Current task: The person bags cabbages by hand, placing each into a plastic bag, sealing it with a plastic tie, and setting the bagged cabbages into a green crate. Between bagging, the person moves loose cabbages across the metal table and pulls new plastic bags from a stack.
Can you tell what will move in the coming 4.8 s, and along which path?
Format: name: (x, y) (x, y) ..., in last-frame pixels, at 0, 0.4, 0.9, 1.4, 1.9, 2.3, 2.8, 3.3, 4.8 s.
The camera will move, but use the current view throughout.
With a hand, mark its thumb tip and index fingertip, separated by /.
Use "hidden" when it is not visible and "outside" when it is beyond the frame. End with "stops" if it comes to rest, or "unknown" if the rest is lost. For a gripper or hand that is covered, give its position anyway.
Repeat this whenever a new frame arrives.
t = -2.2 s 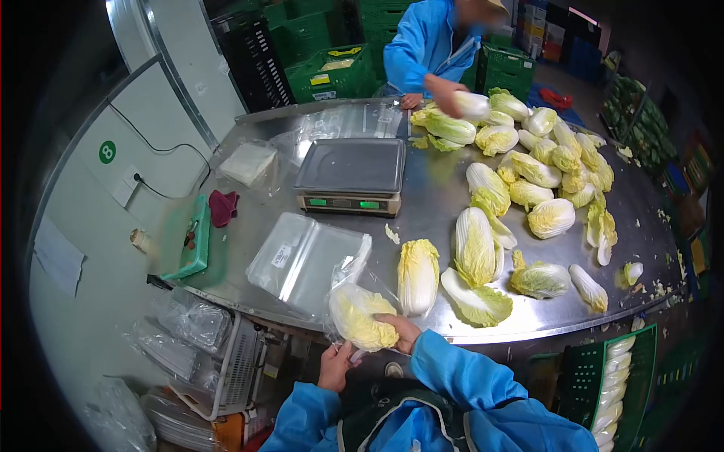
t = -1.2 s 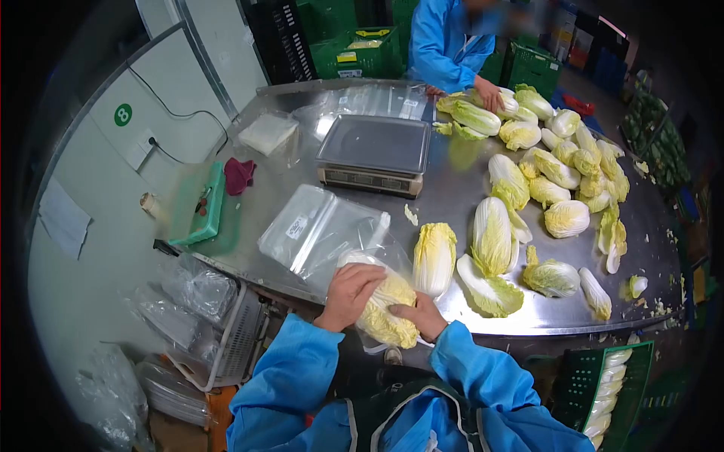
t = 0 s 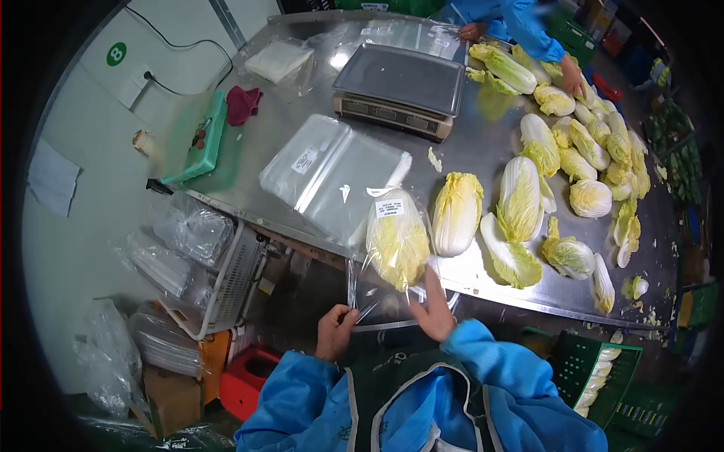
pale yellow napa cabbage: (397, 240) (403, 245) (403, 245) (403, 245) (403, 245) (403, 245) (403, 245) (403, 245) (405, 252)
left hand: (354, 313)/(355, 316) (359, 306)/(349, 309) (344, 312)/(347, 315) (344, 311)/(347, 315) (350, 312)/(354, 316) (334, 318)/(331, 308) (361, 302)/(359, 304) (354, 301)/(361, 301) (356, 287)/(362, 293)
right hand: (406, 300)/(429, 264) (452, 288)/(441, 298) (460, 287)/(461, 285) (356, 329)/(353, 318) (364, 326)/(364, 320) (511, 355)/(504, 348) (463, 275)/(461, 268) (449, 266)/(443, 274) (436, 275)/(443, 272)

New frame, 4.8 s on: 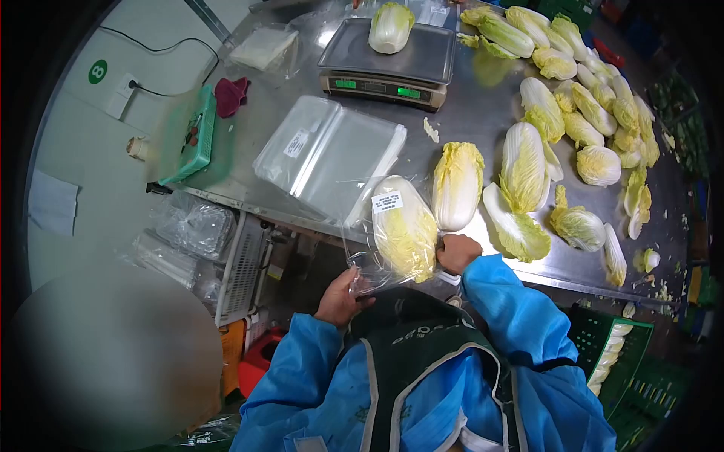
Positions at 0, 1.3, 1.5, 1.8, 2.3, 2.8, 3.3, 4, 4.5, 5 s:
pale yellow napa cabbage: (404, 229) (481, 288) (528, 298) (614, 336) (620, 375) (586, 412) (564, 423) (547, 428) (552, 431) hidden
clear plastic bag with label: (395, 235) (473, 273) (516, 287) (601, 326) (609, 368) (577, 407) (556, 420) (540, 424) (545, 431) hidden
left hand: (355, 269)/(361, 276) (450, 232)/(458, 212) (480, 303)/(492, 291) (609, 338)/(610, 320) (634, 358)/(628, 354) (604, 403)/(593, 405) (582, 412)/(570, 414) (564, 416)/(553, 423) (558, 425)/(549, 422) (614, 275)/(611, 266)
right hand: (439, 251)/(446, 248) (548, 257)/(525, 255) (597, 294)/(573, 280) (626, 349)/(622, 333) (624, 387)/(626, 374) (582, 422)/(585, 411) (562, 434)/(563, 424) (544, 438)/(542, 429) (549, 438)/(548, 442) (641, 306)/(638, 300)

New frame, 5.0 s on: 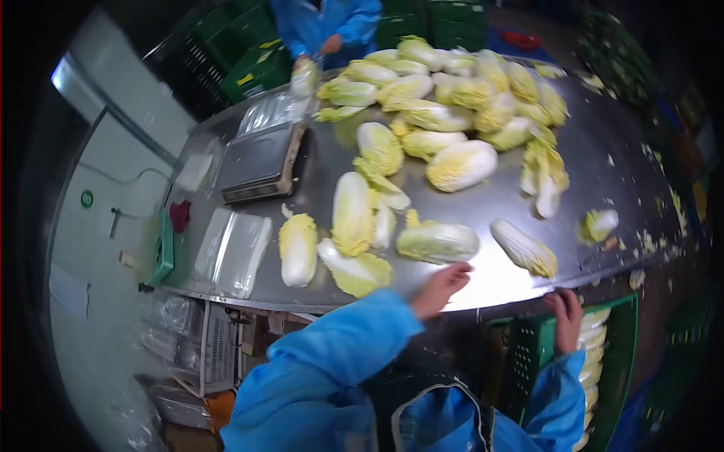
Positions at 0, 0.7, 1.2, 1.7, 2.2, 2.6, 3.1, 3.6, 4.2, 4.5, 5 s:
long napa cabbage with yellow tip: (436, 115) (436, 115) (438, 111) (429, 111) (299, 153) (271, 151) (258, 155) (258, 155) (272, 151) (259, 163) (259, 262)
clear plastic bag with label: hidden hidden hidden (235, 247) (223, 241) (217, 242) (224, 255) (237, 257) (229, 251) (227, 252) (217, 257)
left hand: (470, 279)/(471, 269) (304, 257)/(282, 239) (280, 258)/(261, 249) (253, 263)/(249, 260) (238, 265)/(236, 265) (232, 264)/(232, 264) (241, 253)/(233, 249) (239, 256)/(240, 255) (240, 257)/(239, 254) (238, 252)/(237, 251) (226, 249)/(227, 246)
right hand: (557, 297)/(555, 289) (350, 210)/(381, 181) (407, 120)/(409, 91) (454, 89)/(448, 89) (323, 125)/(316, 126) (301, 142)/(297, 149) (255, 237)/(253, 241) (257, 230)/(253, 235) (284, 165)/(273, 134) (259, 160)/(266, 155) (252, 250)/(264, 247)

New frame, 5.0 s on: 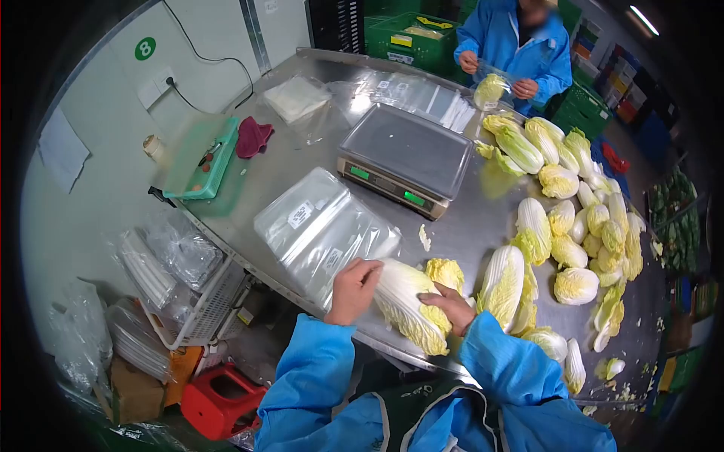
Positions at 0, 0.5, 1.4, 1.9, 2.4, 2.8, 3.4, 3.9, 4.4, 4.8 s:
long napa cabbage with yellow tip: (412, 305) (434, 296) (421, 159) (445, 174) (399, 323) (417, 340) (438, 342) (422, 323) (397, 325) (377, 335)
clear plastic bag with label: (353, 271) (338, 298) (323, 249) (330, 248) (357, 287) (421, 319) (437, 333) (423, 316) (389, 322) (372, 333)
left hand: (378, 270)/(378, 265) (320, 293)/(319, 290) (338, 267)/(338, 262) (341, 263)/(342, 260) (382, 286)/(384, 280) (455, 330)/(459, 327) (413, 349)/(413, 323) (392, 334)/(415, 332) (345, 365)/(347, 350) (400, 349)/(406, 343)
right hand: (421, 294)/(417, 286) (465, 292)/(448, 285) (410, 194)/(439, 147) (444, 178)/(454, 155) (411, 324)/(416, 299) (422, 350)/(438, 311) (457, 356)/(465, 322) (447, 333)/(447, 317) (416, 332)/(422, 316) (389, 335)/(403, 314)

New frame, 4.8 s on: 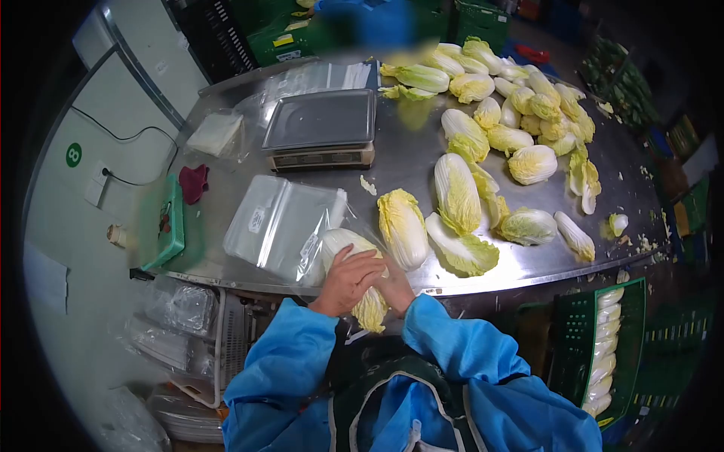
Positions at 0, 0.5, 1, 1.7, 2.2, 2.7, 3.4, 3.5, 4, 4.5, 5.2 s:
long napa cabbage with yellow tip: (356, 278) (355, 272) (357, 271) (358, 269) (360, 268) (362, 266) (361, 268) (357, 267) (367, 271) stops
left hand: (377, 276)/(381, 269) (346, 309)/(352, 311) (338, 329)/(343, 329) (343, 341)/(345, 339) (347, 340)/(349, 339) (351, 339)/(353, 339) (314, 270)/(314, 266) (331, 256)/(330, 249) (365, 256)/(368, 240) (365, 254)/(367, 241) (320, 264)/(304, 242)
right hand: (369, 275)/(374, 252) (362, 267)/(366, 252) (363, 281)/(377, 264) (371, 306)/(377, 273) (375, 299)/(379, 274) (373, 292)/(385, 270) (382, 280)/(387, 271) (380, 281)/(384, 272) (380, 276)/(388, 275) (383, 278)/(389, 275) (459, 308)/(456, 315)

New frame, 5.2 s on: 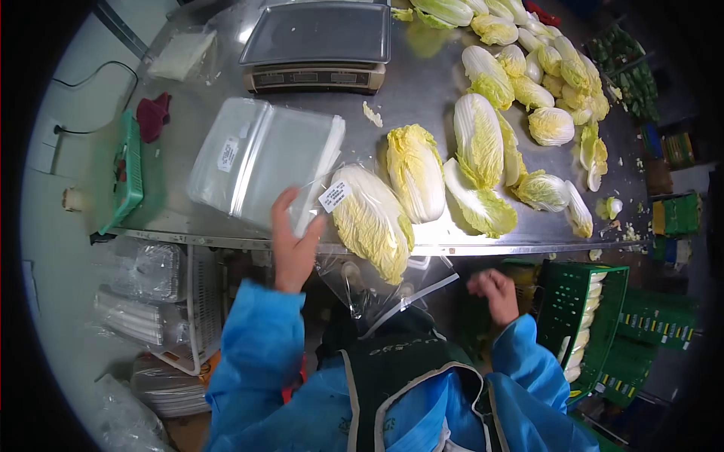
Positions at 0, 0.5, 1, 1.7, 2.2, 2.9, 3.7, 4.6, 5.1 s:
clear plastic bag with label: (371, 243) (379, 256) (374, 270) (374, 272) (374, 262) (370, 267) (373, 273) (375, 260) (374, 250)
left hand: (321, 220)/(297, 189) (347, 314)/(352, 316) (351, 324)/(357, 324) (349, 318)/(353, 322) (345, 319)/(351, 324) (351, 319)/(356, 324) (357, 318)/(363, 319) (345, 320)/(325, 304) (347, 313)/(345, 315)
right hand: (481, 278)/(473, 284) (443, 255)/(443, 257) (380, 341)/(370, 334) (373, 344)/(369, 335) (448, 350)/(449, 344) (372, 340)/(365, 335) (376, 344)/(369, 339) (459, 243)/(454, 254) (442, 235)/(441, 240)

